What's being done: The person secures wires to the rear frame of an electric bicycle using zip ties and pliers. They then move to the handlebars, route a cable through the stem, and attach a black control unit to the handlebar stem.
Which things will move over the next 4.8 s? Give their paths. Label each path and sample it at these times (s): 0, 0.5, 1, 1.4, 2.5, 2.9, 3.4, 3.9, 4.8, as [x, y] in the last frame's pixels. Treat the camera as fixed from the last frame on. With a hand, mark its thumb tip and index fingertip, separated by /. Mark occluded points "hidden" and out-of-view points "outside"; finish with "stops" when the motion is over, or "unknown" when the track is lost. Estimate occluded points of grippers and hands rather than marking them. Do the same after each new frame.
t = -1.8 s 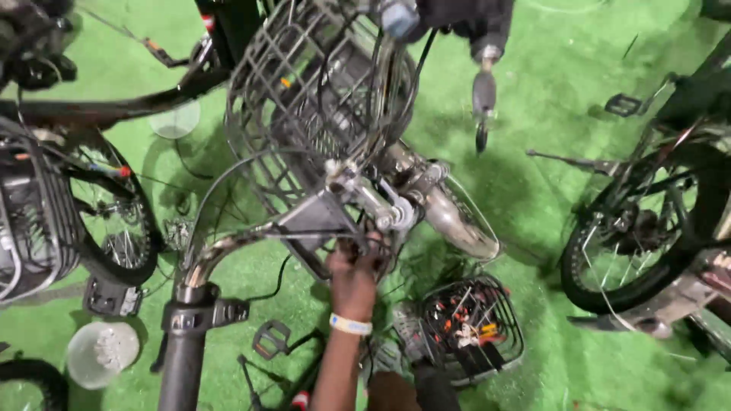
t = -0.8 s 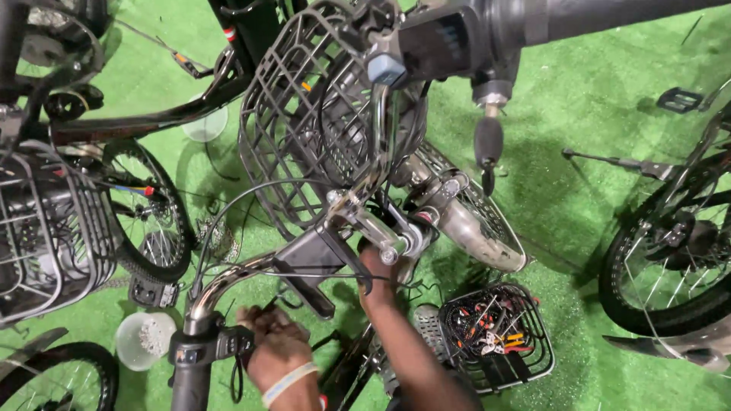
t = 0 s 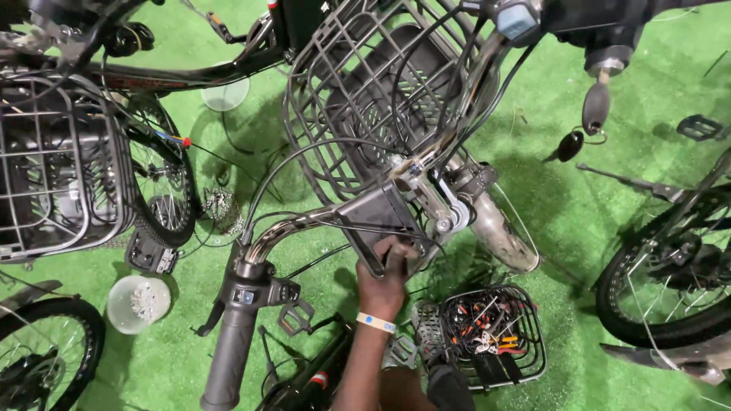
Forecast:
thin black cable: [383, 237] [359, 243] [347, 226] [428, 237] [427, 184] [437, 189] [444, 189] [398, 248] [353, 340]
left hand: [410, 241]/[415, 249] [353, 255]/[339, 227] [310, 241]/[309, 233] [381, 238]/[386, 233] [395, 232]/[394, 230] [404, 231]/[395, 228] [385, 276]/[373, 261] [364, 299]/[364, 281] [362, 367]/[368, 354]
right hand: [378, 369]/[385, 368] [378, 245]/[388, 226] [390, 258]/[407, 233] [464, 271]/[456, 292] [473, 154]/[464, 147] [478, 171]/[463, 172] [466, 174]/[466, 168] [427, 168]/[452, 154] [374, 304]/[363, 327]

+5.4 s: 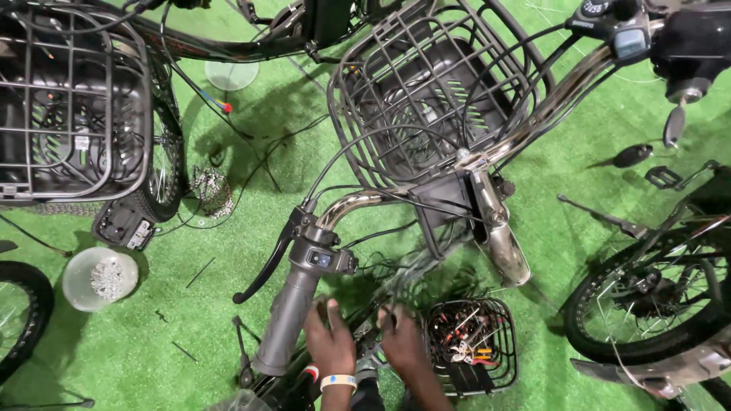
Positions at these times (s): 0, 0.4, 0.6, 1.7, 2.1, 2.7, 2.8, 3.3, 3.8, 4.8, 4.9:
thin black cable: [363, 306] [416, 273] [380, 292] [340, 324] [407, 294] [430, 237] [420, 235] [369, 298] [459, 267] [386, 293] [398, 288]
left hand: [337, 307]/[328, 298] [421, 261]/[419, 244] [392, 282]/[371, 249] [261, 311]/[260, 310] [412, 267]/[400, 260] [399, 268]/[408, 276] [400, 275]/[407, 276] [335, 290]/[358, 296] [441, 361]/[423, 309] [350, 327]/[361, 334] [360, 320]/[370, 324]
right hand: [385, 311]/[386, 308] [382, 350]/[375, 339] [376, 357]/[372, 360] [431, 327]/[432, 319] [406, 323]/[403, 325] [472, 258]/[465, 245] [451, 263]/[449, 243] [413, 346]/[411, 336] [490, 307]/[451, 327] unknown

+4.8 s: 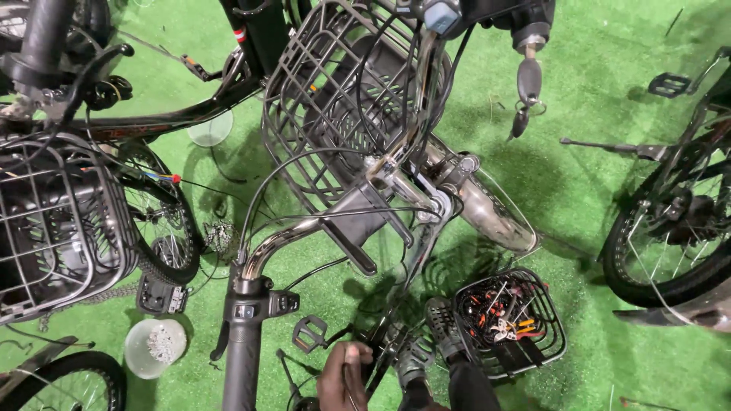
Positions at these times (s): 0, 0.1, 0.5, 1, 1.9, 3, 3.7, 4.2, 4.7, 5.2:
thin black cable: [383, 308] [388, 302] [400, 290] [401, 255] [376, 315] [357, 302] [411, 281] [402, 246] [405, 192] [403, 181]
left hand: [352, 352]/[367, 356] [355, 345]/[369, 345] [360, 368]/[374, 357] [346, 365]/[361, 341] [350, 357]/[351, 339] [252, 366]/[233, 372] [404, 313]/[403, 296] [388, 270]/[388, 260] [370, 246]/[362, 238] [386, 232]/[381, 227]

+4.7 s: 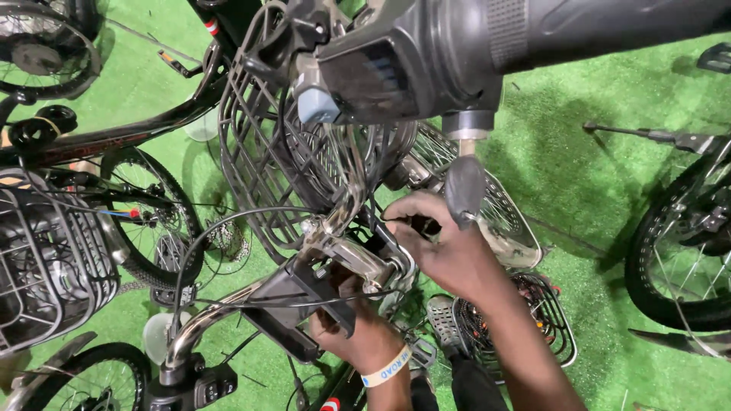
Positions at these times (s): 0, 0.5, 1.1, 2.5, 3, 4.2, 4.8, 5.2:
thin black cable: [386, 228] [384, 215] [383, 202] [384, 203] [391, 205] [392, 207] [406, 280] [402, 281]
left hand: [351, 288]/[341, 279] [368, 272]/[363, 265] [364, 270]/[361, 268] [368, 251]/[377, 264] [384, 240]/[384, 243] [395, 225]/[388, 230] [419, 351]/[418, 348] [374, 275]/[384, 264]
right hand: [393, 229]/[392, 220] [380, 220]/[384, 200] [383, 222]/[384, 187] [379, 213]/[388, 216] [386, 208]/[403, 142] [400, 198]/[388, 157] [392, 292]/[409, 269] [412, 308]/[425, 319]

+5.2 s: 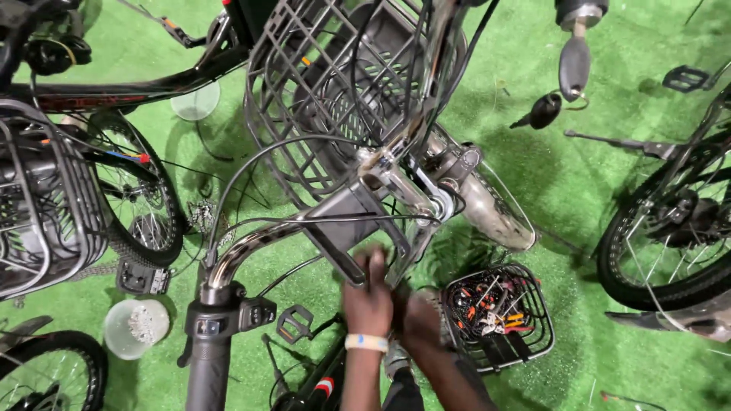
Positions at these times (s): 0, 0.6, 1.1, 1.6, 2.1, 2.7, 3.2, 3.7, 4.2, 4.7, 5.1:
thin black cable: [394, 274] [380, 291] [393, 280] [404, 261] [376, 228] [360, 227] [368, 229] [370, 228] [371, 233] [368, 238] [386, 234]
left hand: [378, 258]/[386, 250] [356, 353]/[349, 353] [371, 244]/[368, 235] [400, 234]/[399, 229] [354, 216]/[374, 220] [321, 222]/[320, 217] [356, 234]/[358, 224] [353, 227]/[357, 223] [354, 228]/[361, 224] [346, 234]/[350, 231] [359, 258]/[367, 254]
right hand: [398, 306]/[409, 318] [401, 298]/[387, 293] [394, 328]/[404, 336] [414, 291]/[410, 295] [381, 230]/[382, 224] [408, 237]/[427, 224] [416, 223]/[418, 231] [427, 218]/[418, 215] [406, 233]/[409, 220] [402, 257]/[395, 233] [416, 250]/[436, 214]

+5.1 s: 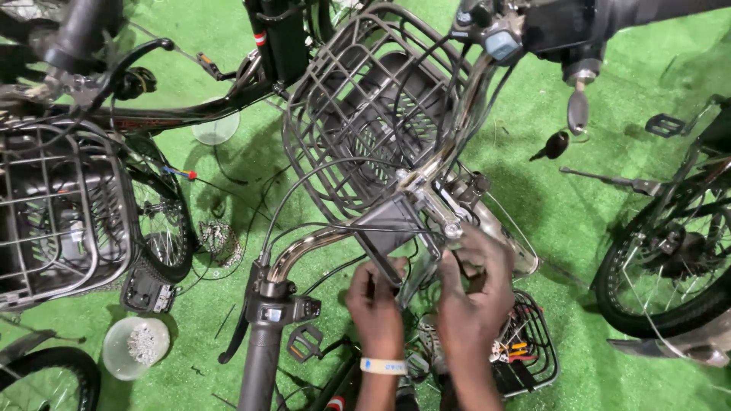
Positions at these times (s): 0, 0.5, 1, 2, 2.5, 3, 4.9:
thin black cable: [417, 245] [403, 252] [369, 317] [249, 304] [416, 209] [508, 252] [415, 321]
left hand: [388, 267]/[395, 264] [380, 296]/[376, 279] [280, 325]/[263, 272] outside [186, 249]/[233, 213] [391, 387]/[392, 368] [444, 388]/[453, 400]
right hand: [446, 260]/[467, 227] [439, 260]/[448, 248] [460, 365]/[466, 344] [367, 407]/[372, 410] [596, 203]/[551, 206] [532, 262]/[558, 204] outside

